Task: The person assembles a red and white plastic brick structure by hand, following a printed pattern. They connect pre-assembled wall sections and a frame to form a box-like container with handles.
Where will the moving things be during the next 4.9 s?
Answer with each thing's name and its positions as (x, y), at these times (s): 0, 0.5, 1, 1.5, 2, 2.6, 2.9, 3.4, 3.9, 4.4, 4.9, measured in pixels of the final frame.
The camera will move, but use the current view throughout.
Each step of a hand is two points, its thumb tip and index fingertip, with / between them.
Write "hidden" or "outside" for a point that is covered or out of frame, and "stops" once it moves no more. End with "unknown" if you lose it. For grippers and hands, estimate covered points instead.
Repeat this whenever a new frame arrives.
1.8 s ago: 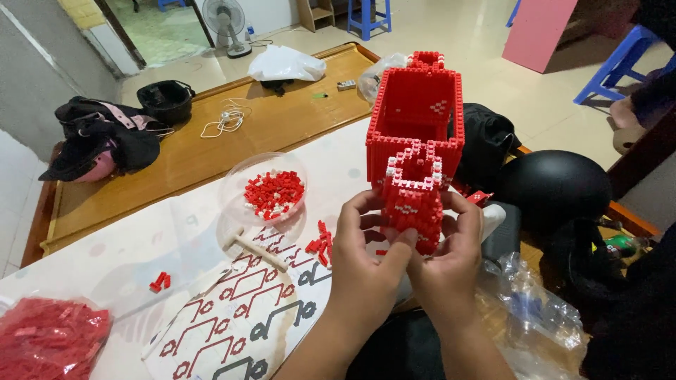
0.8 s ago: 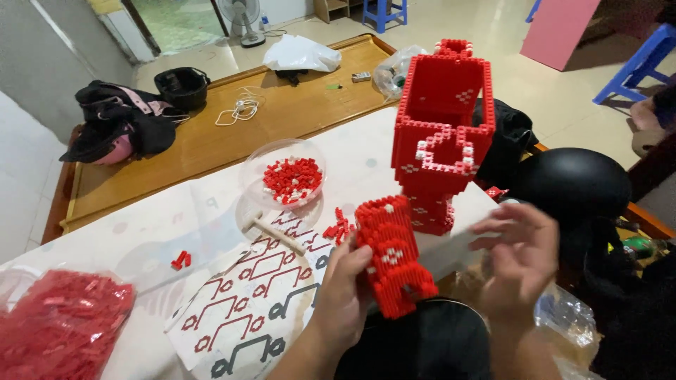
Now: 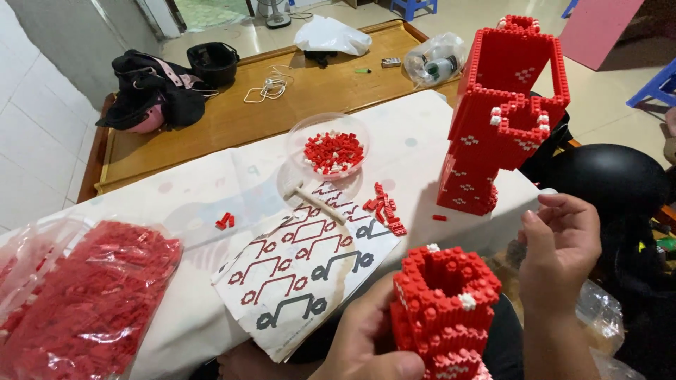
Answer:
small red brick arm section: (446, 315) (384, 290) (278, 220) (288, 214) (284, 217) stops
large red brick box body with legs: (499, 118) (499, 118) (487, 121) (462, 127) (466, 119) (466, 119) (466, 115) (467, 113) (455, 111) (448, 116) (458, 124)
red brick frame with attached arm: (514, 65) (514, 65) (514, 65) (480, 71) (476, 65) (476, 65) (475, 64) (473, 70) (462, 72) (454, 74) (472, 66)
left hand: (421, 358)/(444, 265) (373, 331)/(376, 256) (284, 226)/(268, 210) (303, 212)/(266, 191) (279, 206)/(254, 207) (449, 207)/(416, 161) (499, 164)/(411, 113) (543, 136)/(411, 81) (523, 116)/(395, 86) (524, 130)/(398, 87) (526, 114)/(396, 74)
right hand: (531, 216)/(543, 202) (507, 202)/(550, 176) (459, 186)/(476, 172) (415, 207)/(442, 182) (434, 197)/(434, 178) (579, 93)/(590, 39) (554, 97)/(570, 59) (541, 124)/(565, 81) (489, 117)/(493, 104) (503, 119)/(496, 119) (404, 96)/(416, 92)

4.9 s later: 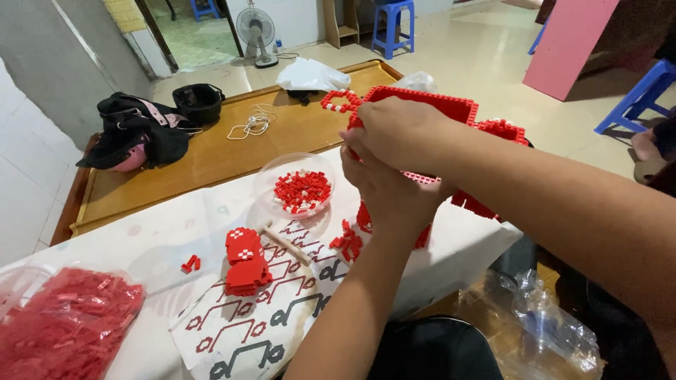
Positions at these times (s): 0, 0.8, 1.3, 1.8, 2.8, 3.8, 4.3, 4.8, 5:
red brick frame with attached arm: (417, 111) (416, 115) (412, 113) (405, 113) (407, 113) (408, 113) (406, 111) (415, 92) (417, 82)
left hand: (462, 156)/(344, 120) (467, 165)/(343, 129) (469, 168)/(349, 126) (458, 170)/(345, 132) (452, 163)/(351, 127) (459, 163)/(447, 173) (462, 158)/(446, 166) (464, 160)/(448, 159) (466, 162)/(447, 155)
right hand: (353, 140)/(367, 135) (375, 141)/(387, 144) (384, 128)/(392, 144) (412, 154)/(442, 162) (412, 142)/(427, 163) (415, 143)/(430, 161) (417, 136)/(431, 162) (426, 111)/(433, 138) (431, 108)/(444, 131)

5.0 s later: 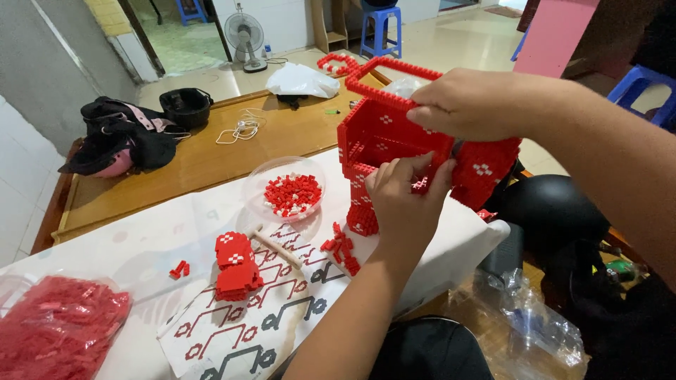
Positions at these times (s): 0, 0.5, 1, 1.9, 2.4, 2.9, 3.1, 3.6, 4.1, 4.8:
small red brick arm section: (237, 266) (237, 266) (237, 266) (237, 266) (237, 266) (237, 266) (237, 266) (223, 273) (234, 269) (196, 304)
large red brick box body with legs: (386, 156) (380, 180) stops
red brick frame with attached arm: (401, 87) (389, 178) (248, 275) (254, 309) (236, 310) (266, 304) (299, 284) (308, 237) (274, 214) (197, 233)
left hand: (450, 164)/(431, 157) (319, 330)/(297, 324) unknown
right hand: (416, 112)/(428, 134) (413, 221)/(441, 226) (270, 323)/(298, 317) (273, 370)/(293, 344) (267, 361)/(238, 298) (336, 340)/(316, 243) (357, 310)/(342, 253) (363, 256)/(363, 209) (329, 243)/(334, 206) (257, 263)/(263, 230)

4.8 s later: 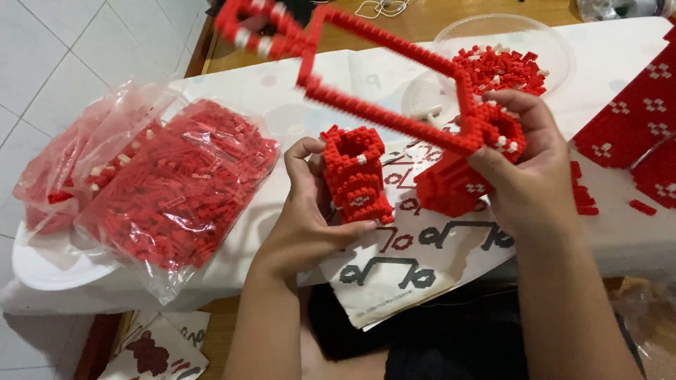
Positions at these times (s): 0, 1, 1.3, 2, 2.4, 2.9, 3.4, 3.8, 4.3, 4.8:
small red brick arm section: (356, 176) (318, 183) (296, 181) (482, 229) (400, 175) (450, 163) (461, 165) (475, 156) (456, 161) (469, 158)
red brick frame with attached arm: (393, 81) (458, 136) (441, 99) (517, 125) (472, 111) (517, 107) (517, 133) (551, 71) (523, 120) (502, 130)
printed pattern sheet: (417, 234) (417, 234) (417, 234) (379, 196) (340, 168) (325, 167) stops
small wooden mallet: (431, 118) (431, 118) (431, 118) (473, 131) (419, 104) (390, 83) stops
left hand: (375, 226)/(328, 147) (342, 197)/(318, 127) (330, 195)/(306, 130) (450, 189)/(449, 171) (369, 132)/(386, 134) (422, 144)/(401, 108) (430, 159)/(413, 110) (445, 158)/(429, 108) (429, 154)/(409, 119) (439, 165)/(425, 113)
right hand: (465, 148)/(489, 102) (544, 144)/(573, 80) (530, 121)/(565, 69) (635, 129)/(622, 96) (580, 127)/(572, 97) (633, 128)/(659, 79) (649, 147)/(658, 90) (647, 124)/(658, 88) (638, 152)/(673, 93) (620, 149)/(642, 90)

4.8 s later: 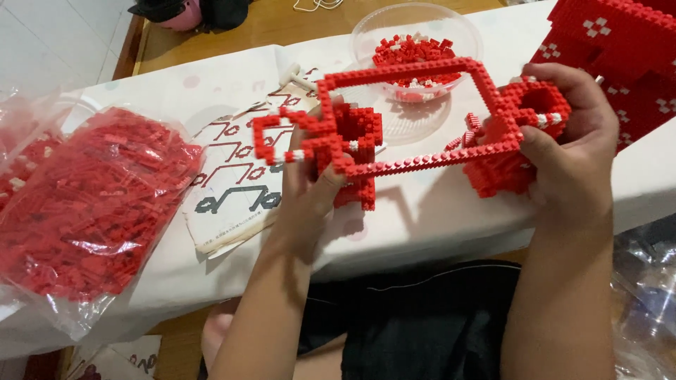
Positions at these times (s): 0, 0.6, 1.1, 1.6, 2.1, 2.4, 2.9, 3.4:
large red brick box body with legs: (618, 58) (618, 58) (618, 58) outside outside outside outside outside
left hand: (350, 160)/(340, 108) (358, 165)/(314, 95) (368, 172)/(302, 86) (366, 174)/(311, 90) stops
right hand: (515, 131)/(532, 73) (526, 135)/(535, 72) (549, 123)/(565, 47) (650, 87)/outside (636, 30)/outside outside outside (520, 210)/(537, 151)

